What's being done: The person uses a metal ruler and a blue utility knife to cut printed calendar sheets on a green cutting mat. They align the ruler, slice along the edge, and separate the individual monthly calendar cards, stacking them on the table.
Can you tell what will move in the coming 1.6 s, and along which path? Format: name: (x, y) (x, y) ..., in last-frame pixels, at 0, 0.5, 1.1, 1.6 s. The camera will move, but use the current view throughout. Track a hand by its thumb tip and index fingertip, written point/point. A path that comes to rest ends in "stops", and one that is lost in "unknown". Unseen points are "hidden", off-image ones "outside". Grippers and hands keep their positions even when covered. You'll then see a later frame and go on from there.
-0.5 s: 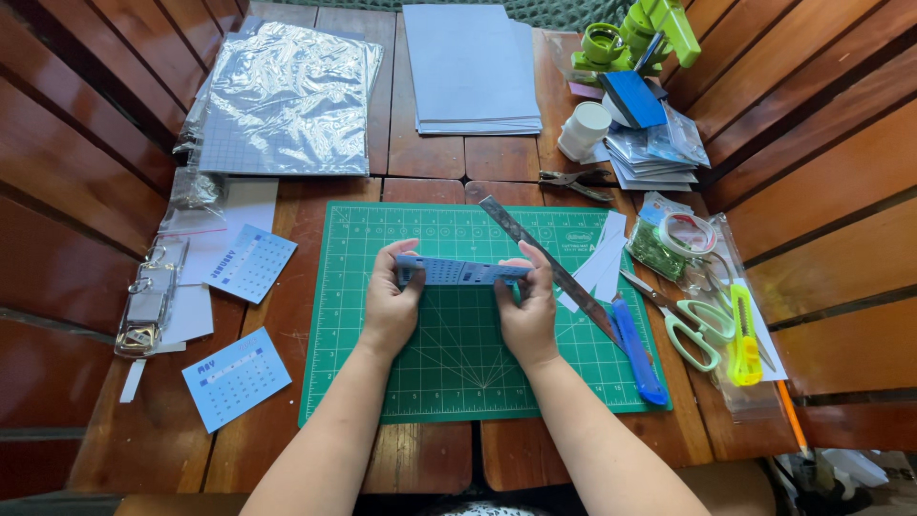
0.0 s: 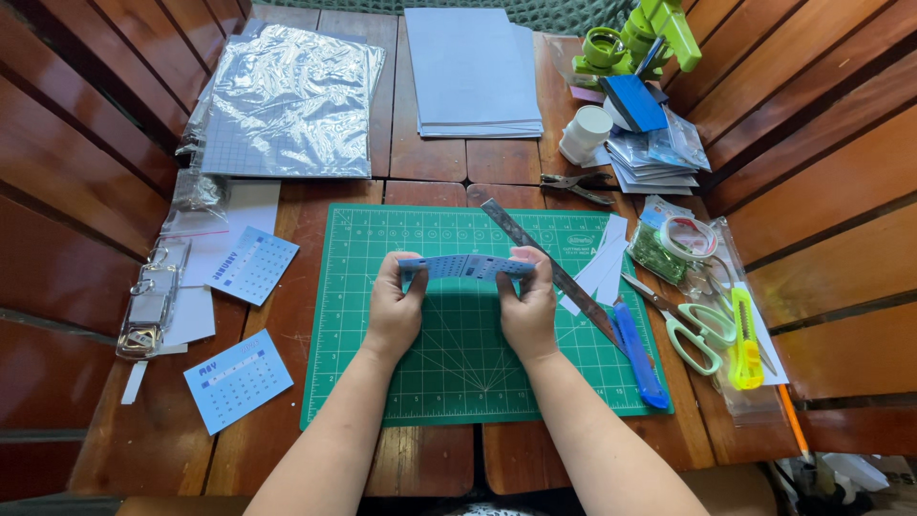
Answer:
blue printed calendar sheet: (464, 267) (465, 272) (439, 276) (442, 277)
left hand: (426, 266)/(426, 265) (424, 272)/(422, 272) (412, 300)/(371, 249) (423, 296)/(434, 280)
right hand: (502, 274)/(520, 248) (506, 277)/(511, 263) (483, 267)/(482, 238) (491, 282)/(499, 253)

